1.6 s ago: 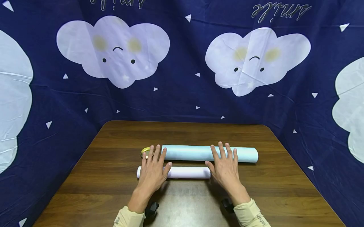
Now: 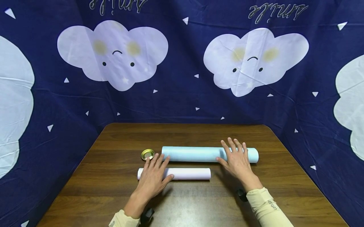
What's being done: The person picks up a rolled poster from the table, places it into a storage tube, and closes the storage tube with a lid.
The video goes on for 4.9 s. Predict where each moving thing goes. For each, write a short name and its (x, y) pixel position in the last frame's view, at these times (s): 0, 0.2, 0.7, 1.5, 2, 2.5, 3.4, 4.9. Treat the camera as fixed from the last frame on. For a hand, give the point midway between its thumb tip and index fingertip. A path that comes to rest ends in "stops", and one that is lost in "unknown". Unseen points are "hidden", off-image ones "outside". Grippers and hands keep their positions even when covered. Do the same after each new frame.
left hand: (171, 166) (171, 168) (170, 170) (168, 173) (168, 173) (168, 175) (168, 175) (166, 170)
right hand: (220, 150) (222, 151) (225, 151) (223, 154) (221, 154) (221, 154) (222, 155) (227, 153)

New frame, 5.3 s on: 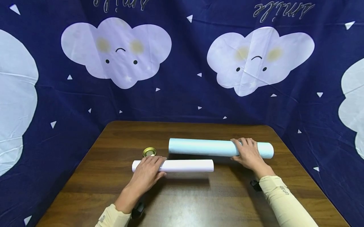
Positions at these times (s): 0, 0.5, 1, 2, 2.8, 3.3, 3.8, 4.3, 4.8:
rolled white poster: (173, 166) (168, 162) (161, 158) (142, 155) (133, 151) (133, 151) (137, 151) (141, 150) (147, 150)
light blue storage tube: (221, 148) (223, 147) (225, 146) (229, 147) (231, 149) (230, 149) (229, 150) stops
left hand: (166, 167) (162, 163) (154, 159) (136, 157) (127, 153) (127, 153) (131, 152) (135, 151) (140, 151)
right hand: (232, 149) (234, 148) (237, 148) (241, 148) (243, 150) (243, 150) (242, 151) stops

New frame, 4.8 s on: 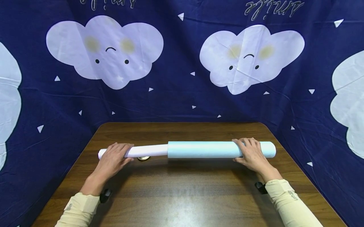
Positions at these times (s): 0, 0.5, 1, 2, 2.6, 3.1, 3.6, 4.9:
rolled white poster: (140, 151) (147, 151) (153, 153) (161, 153) (161, 153) (160, 153) (161, 153) (157, 153)
left hand: (133, 153) (140, 152) (146, 153) (155, 154) (156, 153) (161, 153) (164, 152) (155, 154)

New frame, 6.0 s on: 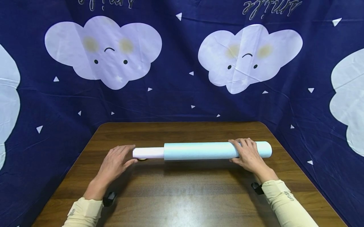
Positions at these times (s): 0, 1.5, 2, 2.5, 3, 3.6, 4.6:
left hand: (136, 154) (135, 155) (141, 156) (149, 156) (156, 156) (161, 155) (164, 156)

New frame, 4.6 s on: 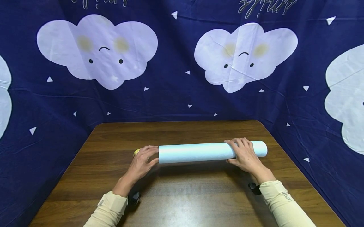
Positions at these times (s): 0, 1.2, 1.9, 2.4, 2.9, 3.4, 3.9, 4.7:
left hand: (161, 156) (147, 150) (144, 150) (144, 152) stops

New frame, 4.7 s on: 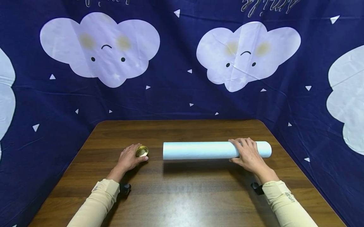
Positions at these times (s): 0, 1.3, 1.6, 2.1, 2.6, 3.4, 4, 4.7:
round gold lid: (142, 152) (152, 147) (154, 147) (158, 147) (161, 148) stops
left hand: (144, 151) (156, 147) (158, 147) (160, 148) (162, 147) stops

